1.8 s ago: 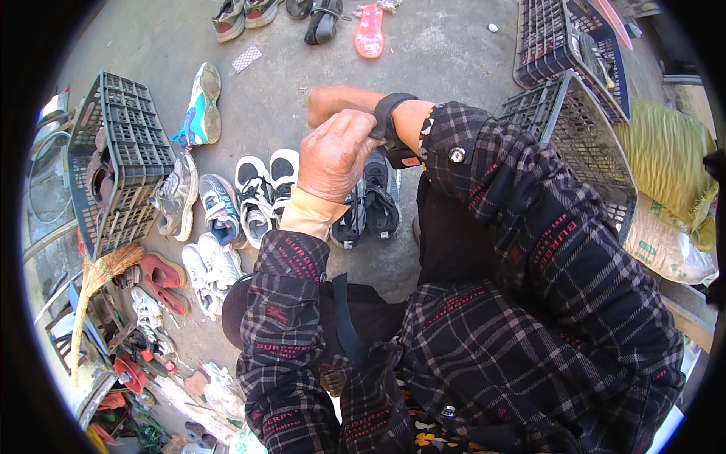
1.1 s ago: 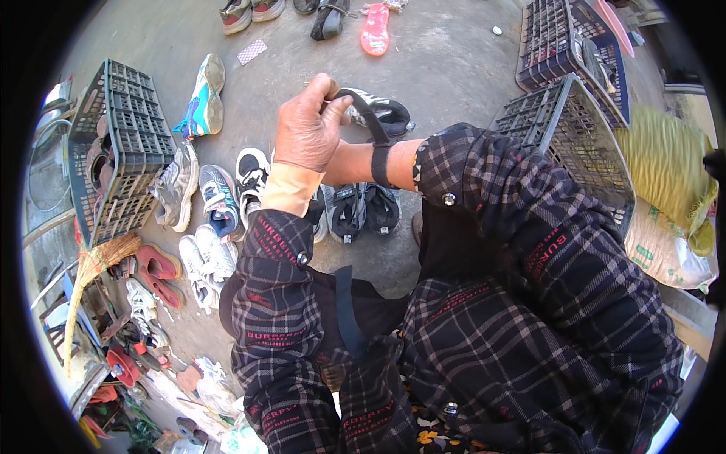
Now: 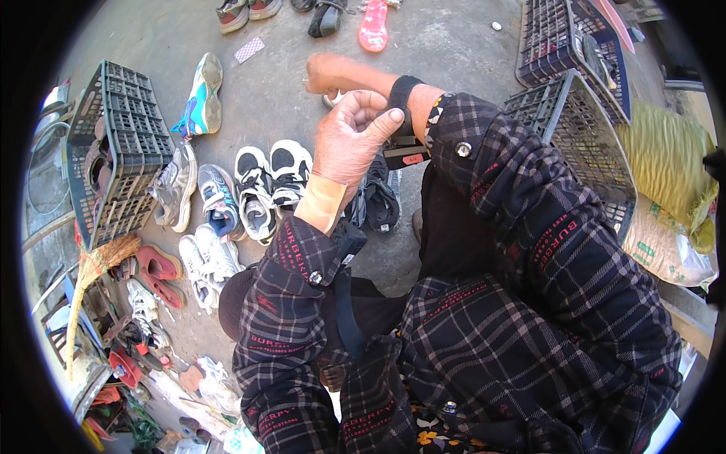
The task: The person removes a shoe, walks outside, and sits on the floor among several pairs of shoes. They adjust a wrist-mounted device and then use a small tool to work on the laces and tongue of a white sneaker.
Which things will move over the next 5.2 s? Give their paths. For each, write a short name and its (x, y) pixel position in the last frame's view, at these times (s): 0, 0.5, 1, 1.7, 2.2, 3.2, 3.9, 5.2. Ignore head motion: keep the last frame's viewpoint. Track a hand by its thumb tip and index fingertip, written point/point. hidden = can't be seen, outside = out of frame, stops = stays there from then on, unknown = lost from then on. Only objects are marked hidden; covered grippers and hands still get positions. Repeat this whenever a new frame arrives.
black wrist device with strap: (403, 131) (397, 122) (407, 128) (422, 157) (400, 135) (437, 112) (433, 130) hidden
left hand: (399, 114)/(390, 107) (382, 118)/(383, 111) (378, 119)/(382, 116) (381, 132)/(389, 128) (370, 121)/(378, 118) (323, 100)/(324, 98) (309, 214)/(302, 222) (357, 194)/(348, 199)
right hand: (314, 89)/(321, 85) (306, 99)/(309, 98) (361, 106)/(361, 101) (375, 153)/(361, 141) (425, 161)/(406, 136) (448, 123)/(444, 108) (433, 139)/(438, 130) (352, 142)/(359, 141)

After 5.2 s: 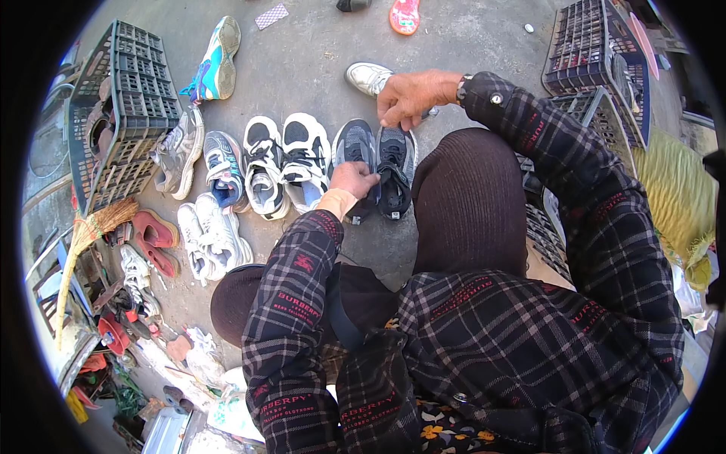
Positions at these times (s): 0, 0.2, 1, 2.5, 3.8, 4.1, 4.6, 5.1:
rimless eyeglasses: (372, 174) (336, 114) (321, 101) (326, 45) hidden hidden (604, 310) (446, 413)
left hand: (378, 176)/(368, 180) (351, 117)/(349, 128) (300, 108)/(301, 95) (239, 79)/(249, 63) (171, 61)/(178, 61) (180, 74)/(187, 74) (268, 117)/(261, 121) (292, 122)/(283, 119)
right hand: (386, 124)/(391, 123) (367, 107)/(378, 102) (353, 98)/(347, 89) outside unknown

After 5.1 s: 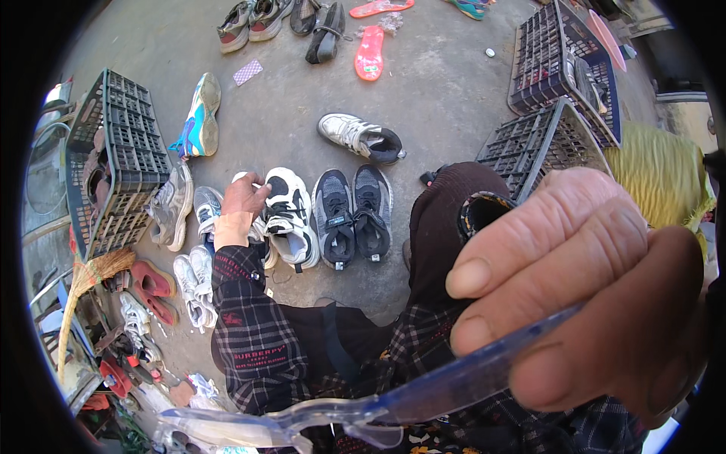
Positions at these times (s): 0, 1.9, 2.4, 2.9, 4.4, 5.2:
black wrist device with strap: (430, 177) (430, 177) (430, 177) (455, 160) (314, 100) (315, 179)
left hand: (267, 187)/(259, 184) (292, 167)/(287, 162) (308, 166)/(304, 162) (303, 167)/(299, 162) (262, 126)/(272, 123) (293, 145)/(290, 153)
right hand: (638, 394)/(622, 386) (532, 80)/(520, 74) (469, 154)/(466, 150) (456, 164)/(467, 166) (319, 118)/(321, 106) (317, 173)/(304, 170)

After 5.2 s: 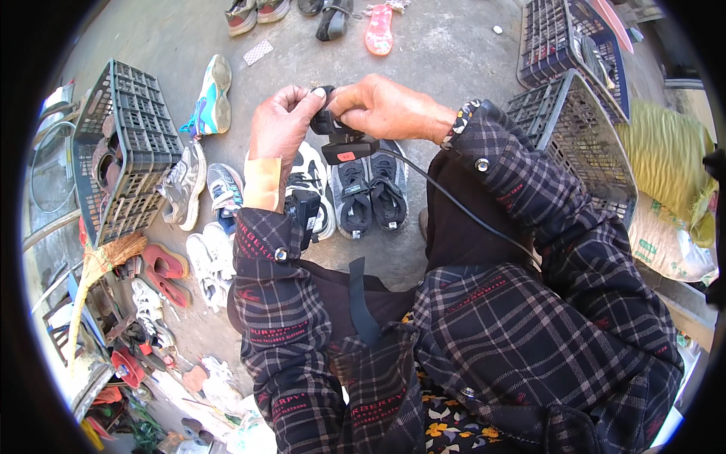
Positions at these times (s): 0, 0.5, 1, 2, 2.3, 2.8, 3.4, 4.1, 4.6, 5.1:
black wrist device with strap: (339, 132) (334, 133) (349, 138) (378, 140) (380, 81) (393, 101) (379, 143) (385, 144) (384, 134) (385, 101)
left hand: (321, 91)/(317, 101) (334, 84)/(330, 91) (352, 82)/(345, 84) (383, 79)/(373, 77) (421, 93)/(398, 95) (518, 156)/(500, 151) (352, 93)/(353, 89) (404, 108)/(403, 90) (385, 78)/(380, 65) (376, 80)/(376, 64)
right hand: (345, 117)/(331, 117) (345, 122)/(335, 126) (324, 124)/(303, 104) (278, 72)/(288, 59) (295, 32)/(301, 31) (297, 22)/(302, 5) (285, 156)/(272, 149) (311, 196)/(301, 194) (305, 200)/(293, 198) (323, 135)/(304, 131)

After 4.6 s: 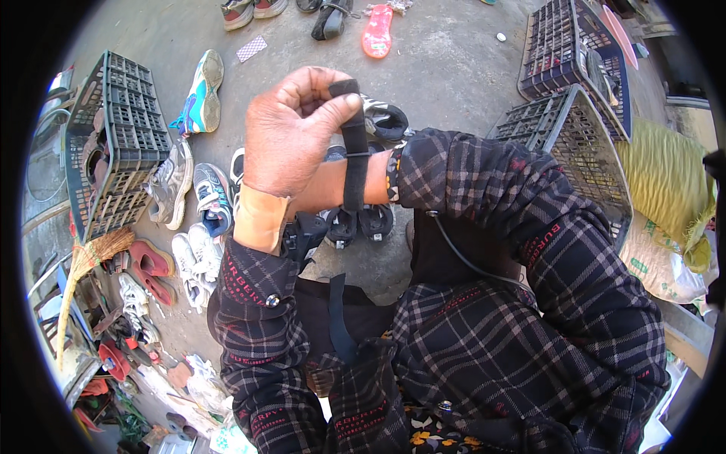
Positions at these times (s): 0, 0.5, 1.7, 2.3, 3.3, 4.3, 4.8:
black wrist device with strap: (355, 159) (359, 120) (386, 75) (388, 103) (388, 123) (386, 134) (370, 150)
left hand: (353, 101)/(348, 86) (342, 105)/(341, 86) (337, 65)/(326, 55) (372, 84)/(389, 90) (320, 116)/(321, 128) (195, 281)/(200, 277) (259, 304)/(254, 302)
right hand: (281, 217)/(270, 214) (293, 158)/(274, 152) outside (259, 26)/(257, 30) (262, 28)/(255, 46) (286, 125)/(296, 127) (273, 148)/(285, 147)

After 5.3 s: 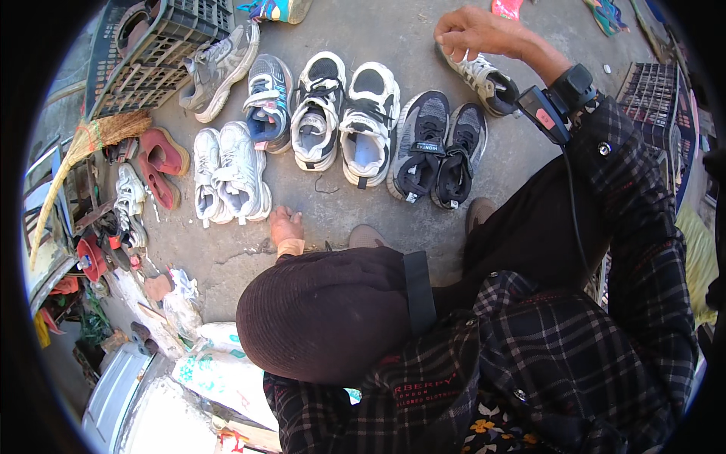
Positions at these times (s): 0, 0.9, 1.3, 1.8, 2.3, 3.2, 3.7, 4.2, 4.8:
white and black sneaker: (369, 123) (369, 123) (369, 123) (369, 123) (391, 94) (423, 23) (433, 16) (446, 8) (455, 12)
small metal ruler: (304, 187) (294, 56) (405, 72) (450, 13) outside (526, 2) (522, 13) outside (529, 1)
black wrist device with strap: (556, 104) (566, 164) (560, 137) (558, 118) (573, 118) (638, 180) (635, 184) (644, 178) (640, 176)
left hand: (300, 217)/(289, 214) (279, 52)/(283, 51) (415, 54)/(403, 51) (381, 101)/(377, 132) (395, 96)/(396, 91) (468, 23)/(457, 18) (492, 24)/(477, 13) (500, 32)/(477, 15) (532, 39)/(495, 21)
right hand: (445, 41)/(447, 44) (391, 45)/(373, 54) (445, 46)/(432, 33) (479, 18)/(479, 15) (487, 5)/(479, 5) (549, 17)/(513, 26) (547, 31)/(515, 43) (559, 15)/(546, 25) (561, 45)/(542, 36)

